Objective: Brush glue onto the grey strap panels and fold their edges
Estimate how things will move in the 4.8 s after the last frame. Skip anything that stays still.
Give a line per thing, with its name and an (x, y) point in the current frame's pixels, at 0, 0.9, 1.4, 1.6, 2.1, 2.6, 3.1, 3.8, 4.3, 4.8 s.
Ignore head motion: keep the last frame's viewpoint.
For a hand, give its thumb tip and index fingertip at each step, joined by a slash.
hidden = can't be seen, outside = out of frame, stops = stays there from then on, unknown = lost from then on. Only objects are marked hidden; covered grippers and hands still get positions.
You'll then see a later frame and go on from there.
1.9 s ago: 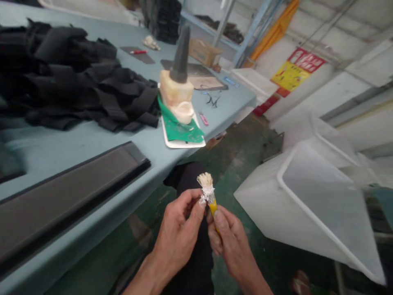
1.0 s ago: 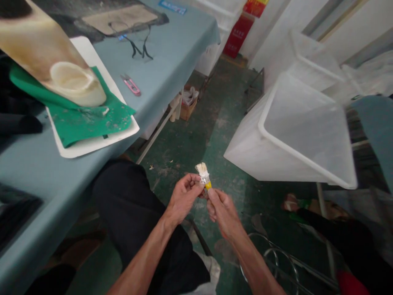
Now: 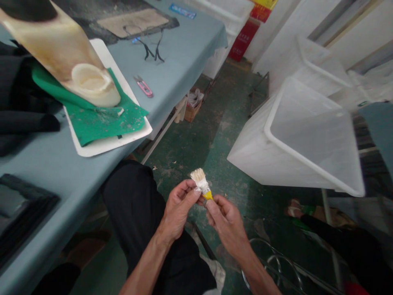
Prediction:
yellow-handled glue brush: (207, 193) (208, 194) (202, 187) (215, 180) (214, 189) (207, 197) (205, 197) (202, 205) (213, 198) (211, 204)
white clump of dried glue: (201, 188) (199, 188) (200, 191) (208, 196) (195, 188) (187, 190) (194, 192) (182, 197) (196, 192) (200, 197)
left hand: (202, 189)/(198, 189) (202, 191)/(196, 194) (205, 195)/(200, 196) (209, 199)/(204, 201) (200, 192)/(194, 190) (189, 193)/(192, 191) (193, 194)/(192, 192) (180, 196)/(182, 206) (198, 196)/(196, 190) (201, 199)/(204, 201)
right hand: (205, 199)/(208, 213) (208, 199)/(212, 213) (203, 188)/(205, 201) (217, 182)/(212, 193) (219, 192)/(212, 203) (213, 199)/(206, 215) (210, 202)/(208, 220) (208, 207)/(205, 224) (219, 199)/(210, 222) (216, 203)/(213, 234)

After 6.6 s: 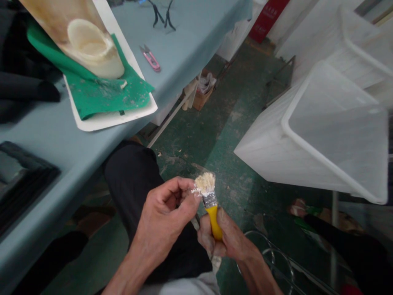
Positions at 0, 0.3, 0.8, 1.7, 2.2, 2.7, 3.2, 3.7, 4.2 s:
yellow-handled glue brush: (211, 207) (209, 204) (208, 201) (230, 213) (229, 210) (225, 183) (246, 196) (233, 189) (259, 180)
white clump of dried glue: (196, 191) (194, 188) (194, 186) (190, 157) (201, 180) (204, 193) (226, 207) (219, 200) (245, 187)
left hand: (200, 195)/(197, 196) (198, 190)/(196, 195) (194, 191)/(192, 196) (194, 162)/(191, 163) (206, 181)/(195, 179) (206, 192)/(205, 188) (218, 211)/(216, 189) (209, 201)/(203, 182) (211, 203)/(201, 189)
right hand: (217, 207)/(209, 244) (214, 205)/(201, 244) (211, 203)/(203, 226) (239, 221)/(238, 254) (236, 215)/(229, 246) (204, 200)/(205, 200) (223, 214)/(219, 211) (215, 207)/(218, 206) (241, 186)/(233, 197)

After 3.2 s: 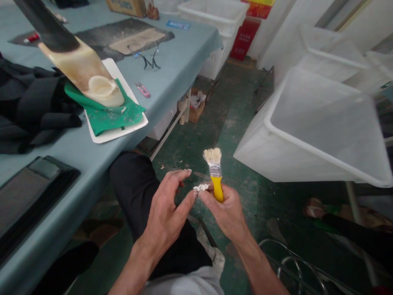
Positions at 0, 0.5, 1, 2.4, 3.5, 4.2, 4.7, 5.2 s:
yellow-handled glue brush: (216, 177) (209, 175) (226, 164) outside hidden hidden hidden hidden
white clump of dried glue: (201, 188) (198, 185) (217, 171) hidden hidden hidden hidden hidden
light blue table cover: (92, 154) (92, 154) (92, 154) (92, 154) hidden outside outside outside
left hand: (194, 190)/(192, 174) (191, 187)/(186, 173) (193, 188)/(187, 181) unknown
right hand: (197, 190)/(198, 193) (194, 189)/(199, 191) (212, 170)/(210, 182) unknown

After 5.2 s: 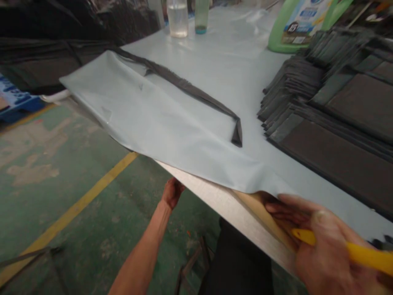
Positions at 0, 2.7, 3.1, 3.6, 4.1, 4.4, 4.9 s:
light blue table cover: (224, 152) outside stops

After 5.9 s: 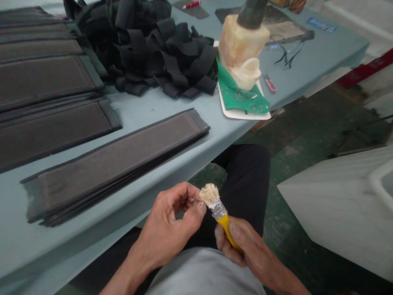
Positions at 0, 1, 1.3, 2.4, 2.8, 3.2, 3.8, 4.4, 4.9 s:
yellow-handled glue brush: (222, 217) (232, 224) (236, 232) (246, 230) (234, 222) (234, 227) (235, 230) (236, 230) (226, 219)
left hand: (205, 203)/(200, 212) (158, 209)/(158, 219) (185, 221)/(191, 239) (206, 231)/(212, 243) (205, 230)/(210, 238) (208, 231)/(213, 239) (204, 230)/(209, 239) (208, 234)/(215, 240) (216, 229)/(228, 218)
right hand: (225, 220)/(218, 247) (234, 221)/(234, 232) (235, 230)/(234, 228) (231, 228)/(225, 225) (229, 224)/(225, 225) (231, 227)/(227, 225) (234, 224)/(233, 224) (234, 223)/(233, 224) (226, 220)/(228, 222)

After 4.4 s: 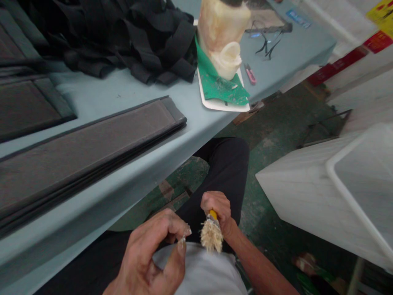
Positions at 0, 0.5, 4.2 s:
yellow-handled glue brush: (212, 228) (203, 216) (189, 174)
left hand: (179, 238)/(185, 246) (186, 233)/(198, 222) (145, 200)/(134, 210)
right hand: (209, 221)/(210, 220) (202, 218)/(206, 219) (194, 181)/(183, 215)

